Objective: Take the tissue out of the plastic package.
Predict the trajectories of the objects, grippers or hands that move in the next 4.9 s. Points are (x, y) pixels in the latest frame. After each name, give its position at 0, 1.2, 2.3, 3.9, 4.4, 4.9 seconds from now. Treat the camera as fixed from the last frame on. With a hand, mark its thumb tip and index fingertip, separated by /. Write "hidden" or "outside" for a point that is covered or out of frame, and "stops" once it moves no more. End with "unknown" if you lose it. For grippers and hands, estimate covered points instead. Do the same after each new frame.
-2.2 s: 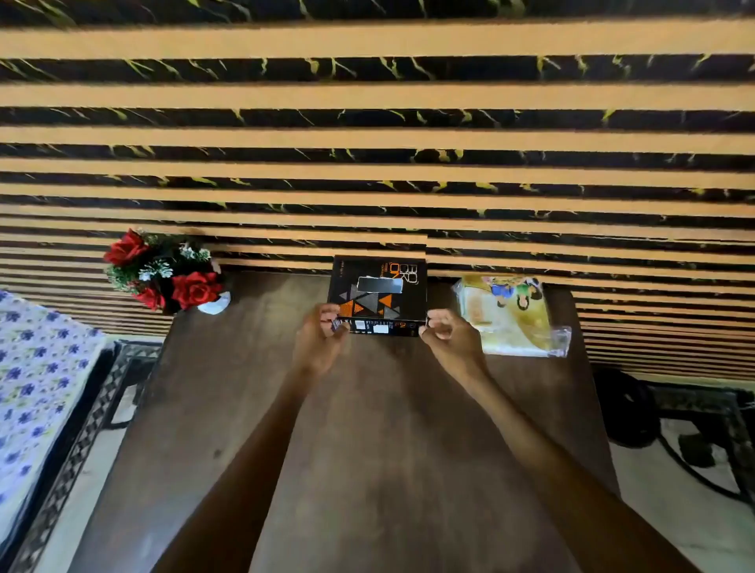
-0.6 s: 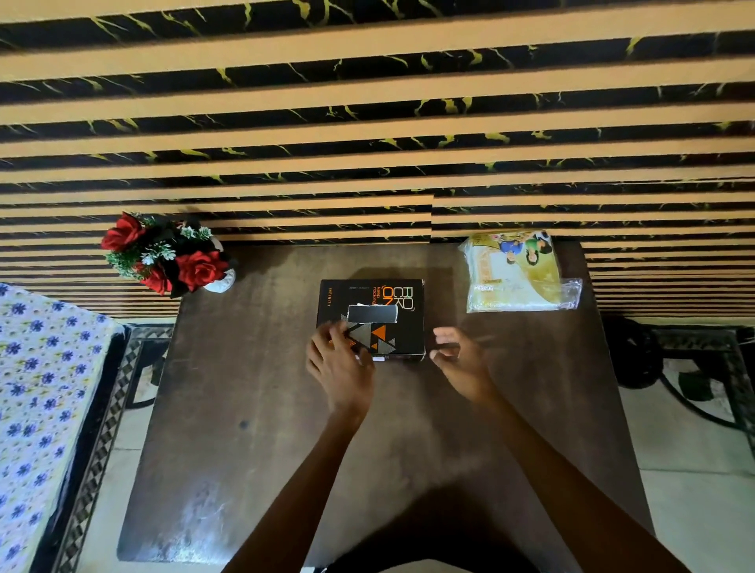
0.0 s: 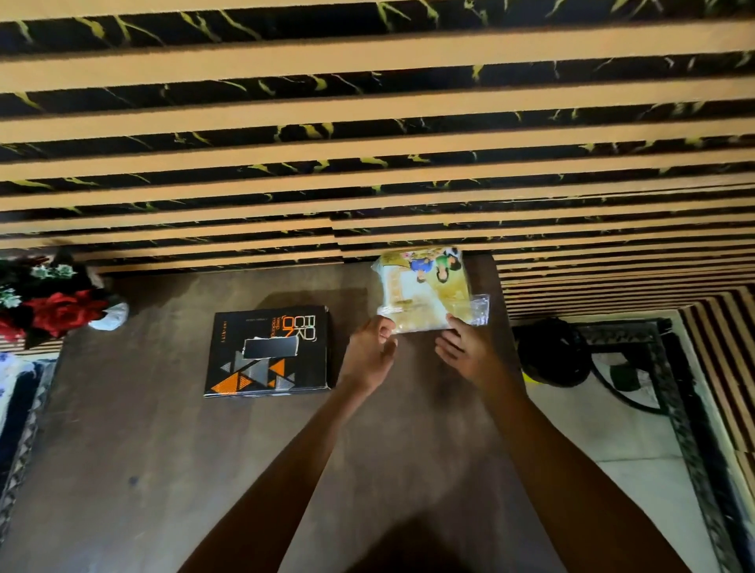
yellow and clear plastic package: (426, 289) (436, 412) (430, 422) (450, 437) (456, 439) (456, 432)
left hand: (394, 338)/(393, 329) (410, 441)/(408, 405) (415, 433)/(407, 405) (454, 471)/(448, 475) (458, 473)/(461, 482) (428, 434)/(418, 411)
right hand: (442, 319)/(443, 324) (450, 451)/(455, 477) (449, 468)/(453, 457) (472, 495)/(466, 500) (470, 468)/(462, 477) (472, 453)/(465, 447)

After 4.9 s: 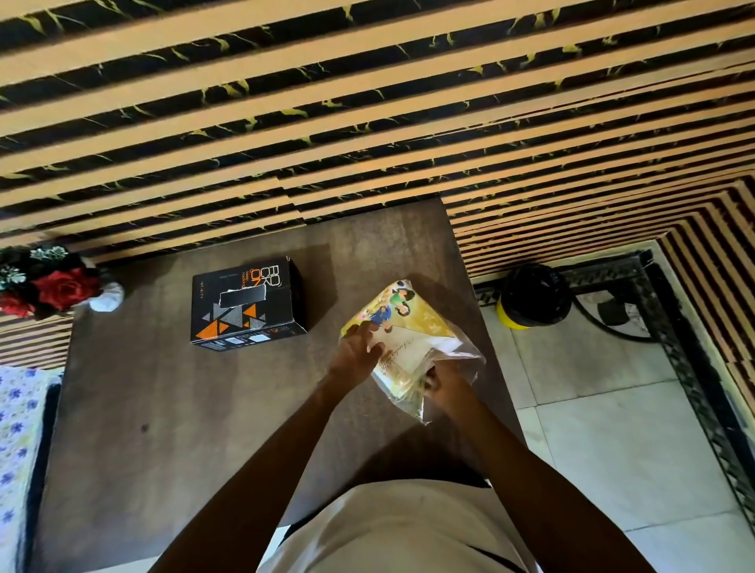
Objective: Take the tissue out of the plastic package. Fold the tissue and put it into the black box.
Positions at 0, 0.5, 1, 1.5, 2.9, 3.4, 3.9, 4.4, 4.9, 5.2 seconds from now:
black cardboard box: (248, 304) (248, 304) (248, 304) (248, 304) (242, 303) (257, 318) (255, 345) (261, 342) (254, 341) (251, 339)
yellow and clear plastic package: (409, 343) (413, 359) (408, 358) (375, 338) (385, 314) stops
white tissue stack with orange border: (413, 356) (425, 376) (416, 375) (470, 359) (403, 389) (403, 389) (403, 389) (403, 389) (403, 389) (418, 385)
left hand: (383, 345)/(376, 331) (382, 361)/(384, 356) (380, 339)/(383, 322) (361, 344)/(354, 329) (304, 318)/(281, 295) (283, 355)/(266, 317) (264, 398)/(257, 356) (262, 400)/(250, 362) (293, 367)/(299, 346) (304, 366)/(311, 337)
right hand: (429, 361)/(424, 359) (439, 377)/(445, 381) (446, 385)/(446, 369) (495, 367)/(496, 347) (380, 325)/(382, 317) (295, 361)/(294, 275) (271, 398)/(296, 315) (301, 398)/(327, 371) (395, 361)/(388, 350) (418, 382)/(464, 372)

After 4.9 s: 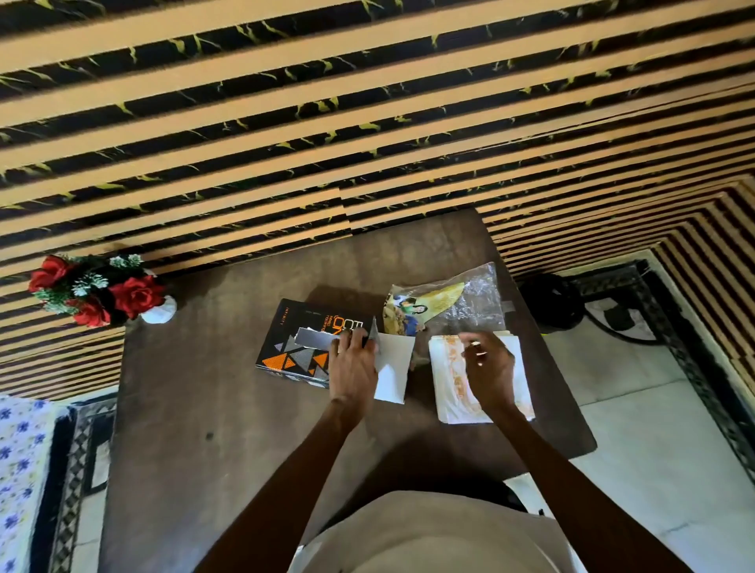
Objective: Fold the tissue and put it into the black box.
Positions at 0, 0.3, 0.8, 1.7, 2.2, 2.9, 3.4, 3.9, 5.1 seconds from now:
white tissue stack with orange border: (474, 378) (477, 378) (476, 378) (422, 362) (405, 365) (407, 357) (400, 358) (403, 359) (389, 365)
left hand: (368, 361)/(372, 342) (377, 361)/(380, 333) (374, 393)/(381, 321) (373, 398)/(373, 322) (373, 375)/(377, 328) (377, 358)/(382, 350) (376, 385)/(375, 339) (367, 359)/(377, 341) (368, 385)/(372, 348)
right hand: (470, 348)/(463, 338) (483, 372)/(522, 362) (485, 379)/(493, 371) (444, 372)/(444, 354) (428, 354)/(422, 343) (416, 358)/(422, 344) (407, 356)/(410, 334) (415, 362)/(415, 345) (393, 344)/(387, 345)

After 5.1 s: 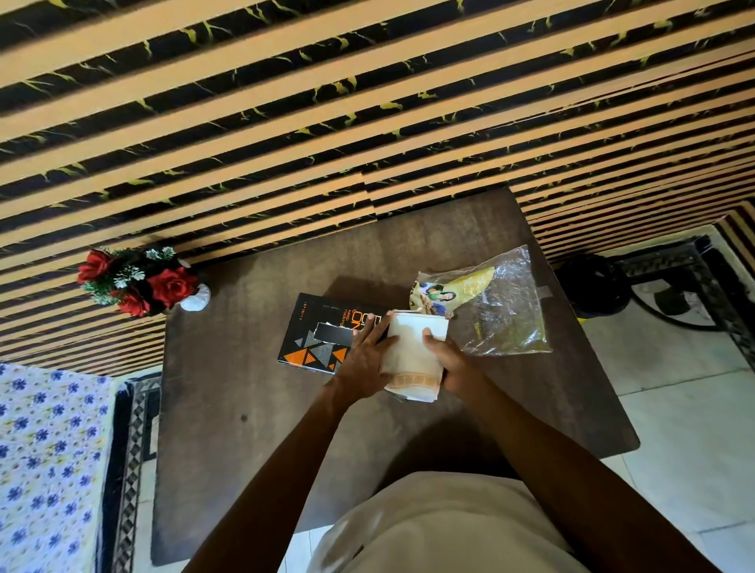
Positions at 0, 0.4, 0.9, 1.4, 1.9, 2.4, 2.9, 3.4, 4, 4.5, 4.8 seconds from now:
white tissue stack with orange border: (415, 354) (416, 351) (413, 353) (411, 353) (409, 350) (399, 348) (339, 337) stops
left hand: (393, 375)/(397, 337) (393, 372)/(395, 354) (386, 375)/(379, 377) (380, 368)/(388, 351) (347, 370)/(287, 329) (330, 369)/(288, 337) (329, 368)/(286, 336) (328, 370)/(285, 339) (392, 393)/(359, 341) (384, 366)/(362, 339) (382, 366)/(360, 339)
right hand: (418, 334)/(413, 335) (416, 361)/(424, 337) (401, 383)/(417, 347) (407, 366)/(411, 347) (399, 355)/(433, 333) (390, 367)/(391, 343) (362, 350)/(354, 345) (368, 362)/(372, 352) (409, 351)/(387, 344) (415, 338)/(422, 336) (410, 342)/(416, 335)

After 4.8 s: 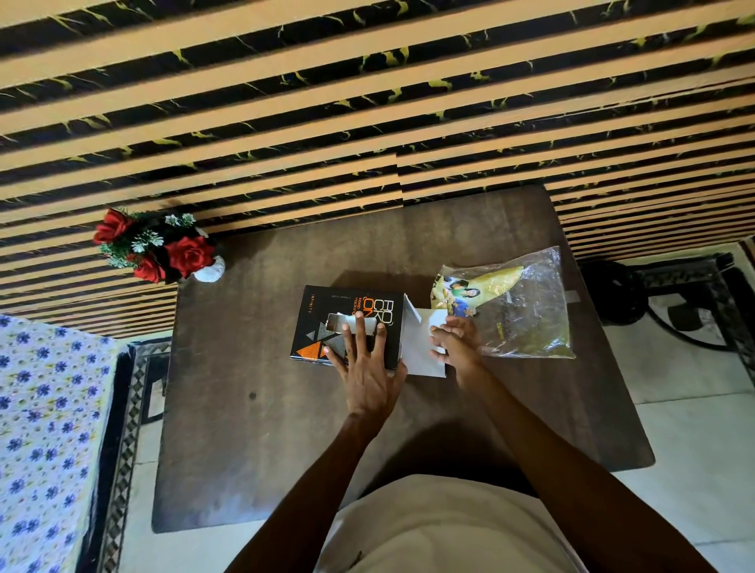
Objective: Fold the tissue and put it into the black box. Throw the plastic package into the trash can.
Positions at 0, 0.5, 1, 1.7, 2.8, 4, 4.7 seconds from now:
black cardboard box: (349, 327) (351, 326) (353, 327) (355, 318) (343, 237) (343, 237) hidden
yellow and clear plastic package: (506, 305) (506, 305) (506, 305) (506, 305) (505, 311) (652, 273) (609, 288)
white tissue stack with orange border: (355, 324) (355, 324) (355, 324) (351, 311) (340, 216) hidden hidden
left hand: (401, 359)/(380, 328) (404, 359)/(381, 325) (402, 367)/(378, 323) (337, 354)/(308, 318) (381, 288)/(355, 271) (733, 271)/(684, 256) (616, 273)/(612, 269)
right hand: (431, 337)/(437, 329) (416, 330)/(420, 335) (413, 327)/(422, 311) (371, 343)/(398, 301) (449, 283)/(459, 262) outside/(753, 241) (632, 277)/(631, 268)

